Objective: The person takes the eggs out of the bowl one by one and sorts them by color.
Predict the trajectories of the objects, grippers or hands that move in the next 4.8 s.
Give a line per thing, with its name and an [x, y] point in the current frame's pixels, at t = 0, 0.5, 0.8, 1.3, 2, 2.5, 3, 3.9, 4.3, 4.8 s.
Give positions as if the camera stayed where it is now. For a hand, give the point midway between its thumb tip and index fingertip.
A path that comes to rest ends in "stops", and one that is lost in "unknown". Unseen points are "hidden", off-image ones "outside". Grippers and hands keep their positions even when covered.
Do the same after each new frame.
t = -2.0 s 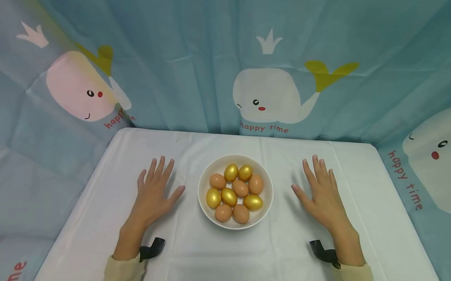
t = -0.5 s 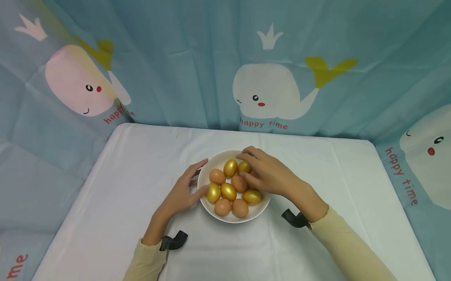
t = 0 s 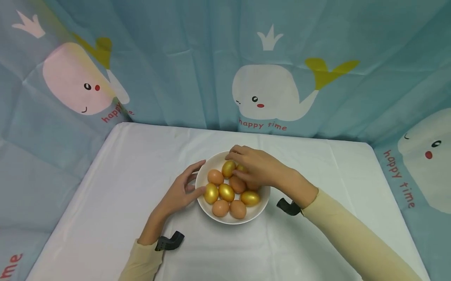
golden egg: [228, 169] [227, 171] hidden hidden hidden [225, 173] [239, 164] [272, 165] [278, 171] [283, 174]
right hand: [226, 167] [217, 176] [219, 178] [220, 178] [220, 175] [223, 178] [234, 167] [267, 164] [273, 170] [279, 172]

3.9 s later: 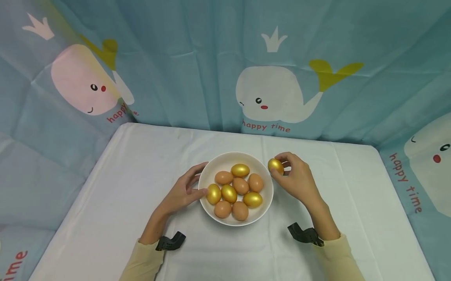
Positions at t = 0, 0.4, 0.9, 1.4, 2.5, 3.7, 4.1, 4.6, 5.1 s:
golden egg: [276, 167] [281, 173] [287, 176] stops
right hand: [270, 166] [277, 172] [282, 174] [284, 174] [280, 168] [241, 164] [231, 170] [229, 170] [231, 177]

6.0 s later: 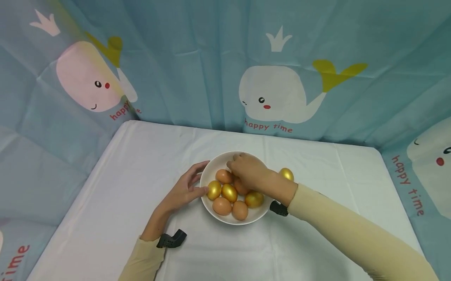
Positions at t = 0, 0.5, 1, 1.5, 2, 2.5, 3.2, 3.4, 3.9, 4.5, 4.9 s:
golden egg: [237, 168] [236, 167] [253, 165] [272, 163] [291, 168] [301, 171] [302, 174] stops
right hand: [229, 176] [230, 171] [246, 168] [267, 166] [286, 168] [297, 170] [299, 173] stops

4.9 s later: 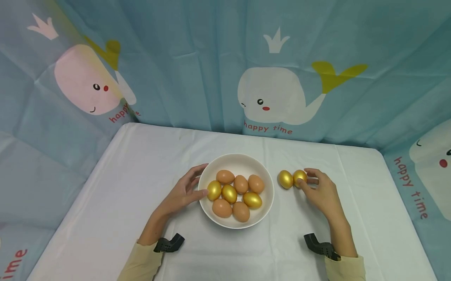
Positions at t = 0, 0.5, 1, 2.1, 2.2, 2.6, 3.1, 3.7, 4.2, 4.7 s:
golden egg: [214, 190] [214, 190] [214, 190] [214, 190] [214, 190] [214, 190] [212, 191] [213, 193] [211, 190] [220, 182]
right hand: [299, 176] [295, 172] [290, 163] [234, 165] [228, 166] [211, 177] [206, 192] [206, 195] [204, 193] [213, 185]

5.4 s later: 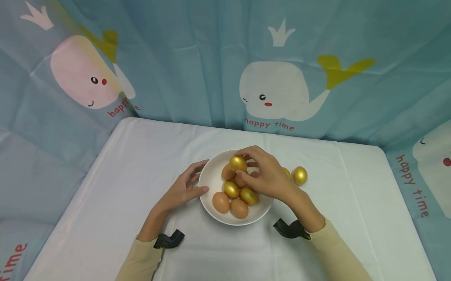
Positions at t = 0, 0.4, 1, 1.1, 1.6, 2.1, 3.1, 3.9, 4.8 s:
golden egg: [238, 164] [258, 162] [286, 163] [289, 163] [307, 165] [315, 170] [315, 177] [311, 177] [309, 177]
right hand: [233, 166] [254, 164] [282, 163] [285, 163] [304, 165] [312, 168] [312, 173] stops

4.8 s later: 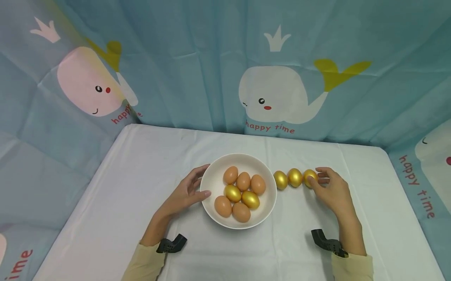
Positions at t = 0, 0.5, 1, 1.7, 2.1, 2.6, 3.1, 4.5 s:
right hand: [310, 174] [312, 172] [304, 167] [276, 160] [254, 165] [229, 182] [222, 187] [223, 199]

